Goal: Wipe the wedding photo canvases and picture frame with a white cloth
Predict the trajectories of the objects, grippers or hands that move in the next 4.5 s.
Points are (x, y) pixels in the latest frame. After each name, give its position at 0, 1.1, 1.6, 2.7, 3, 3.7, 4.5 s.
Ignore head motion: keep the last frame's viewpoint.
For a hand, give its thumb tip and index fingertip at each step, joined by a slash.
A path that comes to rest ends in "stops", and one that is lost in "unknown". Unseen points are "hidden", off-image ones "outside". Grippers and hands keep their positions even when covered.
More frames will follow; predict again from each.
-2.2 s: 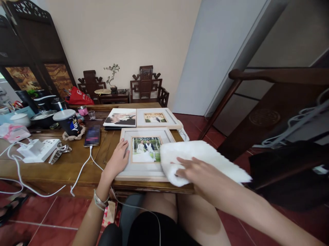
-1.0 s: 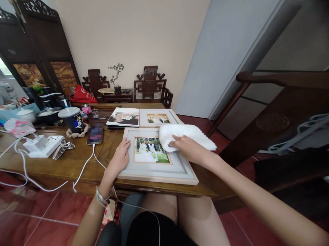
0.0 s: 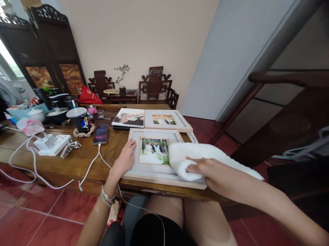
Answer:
white fluffy cloth: (202, 159) (195, 163) (178, 135) (177, 152) (167, 159) (170, 159) (156, 146)
left hand: (132, 152)/(139, 144) (134, 150)/(139, 142) (134, 148)/(137, 142) (134, 148)/(138, 142) (135, 149)/(139, 142) (135, 149)/(139, 142) (137, 142)/(137, 134)
right hand: (210, 175)/(184, 174) (200, 185)/(174, 177) (175, 149)/(162, 144) (180, 168)/(160, 166) (176, 179)/(153, 173) (174, 178)/(152, 174) (146, 161)/(138, 157)

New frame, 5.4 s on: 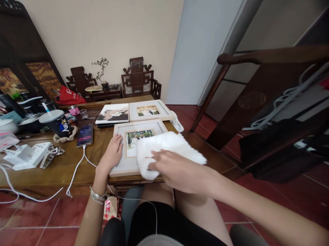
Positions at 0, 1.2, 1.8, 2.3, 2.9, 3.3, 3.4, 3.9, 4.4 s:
white fluffy cloth: (164, 150) (154, 118) (187, 149) (160, 117) (170, 151) (158, 121) (159, 123) (166, 152) (159, 125)
right hand: (165, 171)/(155, 175) (155, 127)/(147, 130) (197, 164)/(178, 169) (159, 128)/(149, 125) (178, 173)/(156, 169) (158, 133)/(144, 129) (159, 136)/(145, 134) (172, 172)/(149, 169) (159, 138)/(144, 136)

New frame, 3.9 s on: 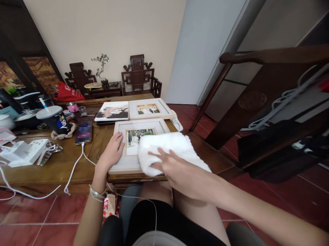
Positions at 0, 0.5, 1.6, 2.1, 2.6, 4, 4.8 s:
white fluffy cloth: (167, 150) (159, 124) (159, 134) (156, 141) (141, 125) (175, 138) (164, 131)
right hand: (172, 171)/(149, 168) (158, 136)/(144, 135) (161, 148)/(144, 148) (160, 158)/(140, 154) (136, 138)/(127, 137) (175, 152)/(163, 159) (160, 142)/(150, 143)

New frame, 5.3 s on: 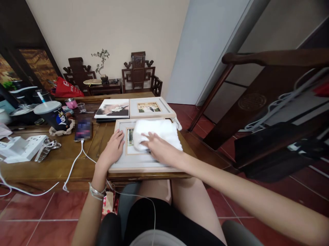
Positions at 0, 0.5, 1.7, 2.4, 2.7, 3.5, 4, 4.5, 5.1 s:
white fluffy cloth: (156, 134) (156, 141) (148, 148) (177, 148) (163, 149) (176, 123) (145, 117) (180, 131) (173, 121)
left hand: (124, 141)/(127, 134) (124, 140)/(126, 134) (124, 134)/(126, 132) (126, 137)/(127, 133) stops
right hand: (155, 148)/(140, 143) (158, 154)/(141, 156) (148, 168)/(138, 171) (180, 167)/(166, 174) (165, 167)/(152, 174) (175, 135)/(161, 135) (147, 128)/(136, 130) (186, 144)/(171, 149) (173, 133)/(161, 135)

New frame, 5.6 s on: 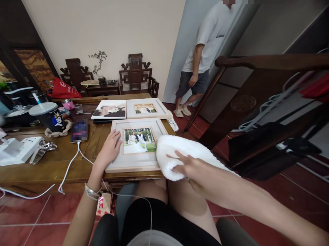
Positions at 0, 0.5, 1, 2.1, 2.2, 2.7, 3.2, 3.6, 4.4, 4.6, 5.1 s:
white fluffy cloth: (188, 154) (159, 118) (164, 149) (149, 137) (148, 132) (149, 142) (138, 125) (135, 142) (145, 151) (179, 150) (135, 134)
left hand: (121, 140)/(122, 134) (122, 141)/(123, 134) (121, 141)/(123, 134) (121, 141)/(123, 134) (122, 141)/(123, 134) (121, 141)/(123, 134) (119, 133)/(118, 126) (109, 129)/(116, 124) (121, 133)/(120, 127) (124, 139)/(122, 133) (120, 136)/(118, 124)
right hand: (191, 174)/(169, 174) (156, 129)/(147, 128) (167, 165)/(150, 167) (151, 153)/(134, 151) (148, 146)/(133, 143) (151, 159)/(136, 162) (132, 139)/(122, 136) (129, 159)/(123, 161) (142, 174)/(134, 179) (179, 168)/(168, 178) (130, 150)/(119, 149)

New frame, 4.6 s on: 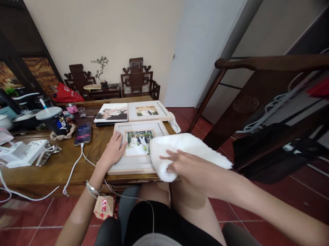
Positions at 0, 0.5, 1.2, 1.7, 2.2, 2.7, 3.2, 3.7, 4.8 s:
white fluffy cloth: (181, 152) (138, 136) (161, 120) (181, 140) (171, 124) (173, 131) (140, 120) (179, 134) (189, 152)
left hand: (127, 141)/(125, 135) (122, 138)/(121, 126) (121, 144)/(124, 135) (118, 147)/(127, 136) (116, 146)/(125, 136) (117, 145)/(125, 137) (119, 142)/(126, 137) stops
right hand: (181, 170)/(171, 180) (132, 152)/(122, 152) (160, 130)/(149, 134) (181, 154)/(168, 159) (171, 136)/(160, 139) (175, 142)/(159, 145) (138, 131)/(131, 133) (181, 146)/(168, 152) (194, 171)/(174, 171)

